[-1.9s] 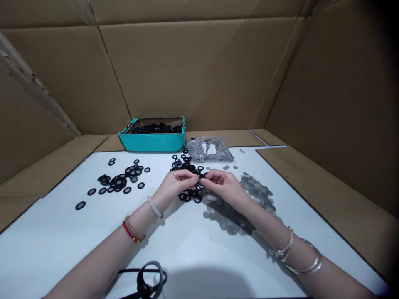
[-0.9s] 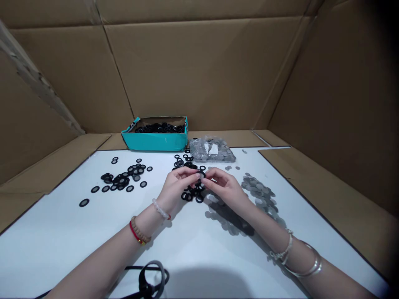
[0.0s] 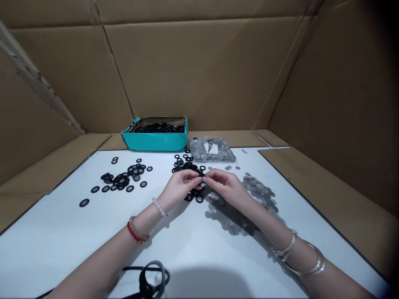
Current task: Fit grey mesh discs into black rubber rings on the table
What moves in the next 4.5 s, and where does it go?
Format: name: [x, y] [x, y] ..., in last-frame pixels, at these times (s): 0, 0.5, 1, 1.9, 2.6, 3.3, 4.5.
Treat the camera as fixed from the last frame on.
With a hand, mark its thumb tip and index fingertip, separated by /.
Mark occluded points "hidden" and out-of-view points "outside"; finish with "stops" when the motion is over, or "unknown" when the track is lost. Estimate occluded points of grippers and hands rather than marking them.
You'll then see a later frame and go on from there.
left hand: [205, 178]/[201, 180] [204, 179]/[202, 181] [205, 179]/[202, 178] [204, 179]/[201, 178] [204, 180]/[203, 175] [203, 174]/[201, 172] [148, 164]/[148, 167]
right hand: [204, 180]/[205, 182] [205, 179]/[207, 183] [205, 180]/[208, 186] [204, 179]/[207, 182] [205, 176]/[206, 184] [206, 175]/[208, 181] [218, 198]/[215, 188]

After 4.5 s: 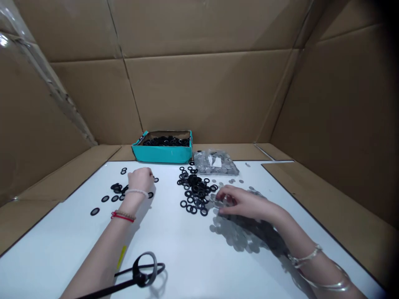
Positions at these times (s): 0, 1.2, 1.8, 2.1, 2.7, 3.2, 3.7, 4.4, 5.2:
black rubber ring: hidden [183, 192] [203, 191] [206, 191] [206, 189] [205, 191] [205, 193] [205, 191] [204, 190]
grey mesh disc: hidden [207, 199] [205, 192] [206, 192] [206, 191] [205, 192] [205, 194] [205, 192] [204, 191]
left hand: [156, 175]/[155, 178] [181, 194]/[185, 192] [204, 190]/[203, 192] [207, 189]/[207, 186] [208, 191]/[202, 184] [206, 193]/[204, 186] [202, 194]/[209, 195] [205, 191]/[204, 185] [207, 193]/[201, 186]
right hand: [222, 211]/[219, 201] [210, 199]/[208, 201] [205, 192]/[204, 189] [206, 190]/[208, 196] [209, 189]/[215, 198] [206, 194]/[205, 197] [210, 195]/[213, 201] [207, 194]/[206, 197] [207, 191]/[205, 193]

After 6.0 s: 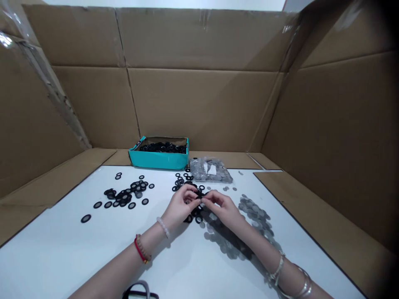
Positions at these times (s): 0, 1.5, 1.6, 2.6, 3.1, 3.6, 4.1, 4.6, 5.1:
left hand: [203, 199]/[197, 193] [202, 202]/[200, 195] [202, 203]/[199, 196] [204, 197]/[201, 198] [204, 197]/[199, 191] [199, 196]/[202, 195] [202, 194]/[201, 191] [203, 198]/[203, 199] [204, 196]/[202, 197]
right hand: [204, 200]/[206, 204] [202, 202]/[207, 208] [203, 201]/[209, 208] [203, 198]/[205, 201] [205, 195]/[203, 201] [208, 195]/[205, 195] [205, 198]/[205, 192] [203, 200]/[207, 203] [204, 198]/[204, 201]

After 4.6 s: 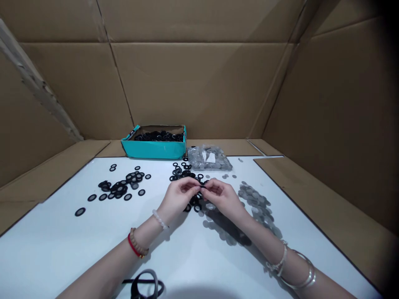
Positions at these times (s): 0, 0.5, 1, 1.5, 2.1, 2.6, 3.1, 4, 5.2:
black rubber ring: [201, 187] [201, 185] [201, 186] [202, 184] [202, 182] [201, 183] [201, 185] hidden [114, 173]
grey mesh disc: [201, 188] [201, 186] [201, 186] [202, 184] [202, 182] [201, 183] [201, 185] hidden [114, 173]
left hand: [201, 187]/[201, 188] [201, 186]/[199, 187] [200, 184]/[200, 188] [196, 184]/[201, 185] [200, 183]/[200, 180] [200, 184]/[199, 181] [201, 186]/[198, 183] [124, 173]/[125, 173] [197, 185]/[199, 183]
right hand: [200, 190]/[205, 193] [202, 188]/[201, 191] [206, 185]/[204, 189] [207, 184]/[202, 181] [207, 181]/[207, 178] [204, 185]/[204, 188] [206, 187]/[204, 190] [207, 204]/[202, 196] [199, 188]/[199, 184]

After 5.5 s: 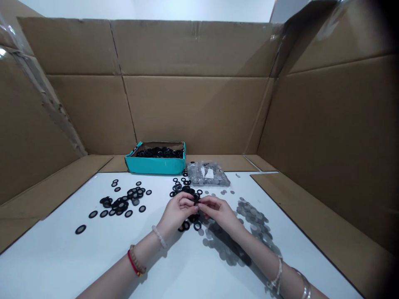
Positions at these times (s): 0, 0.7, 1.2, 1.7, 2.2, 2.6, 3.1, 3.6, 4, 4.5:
right hand: [198, 205]/[199, 206] [202, 204]/[207, 214] [200, 208]/[204, 215] [203, 206]/[205, 213] [200, 207]/[203, 213] stops

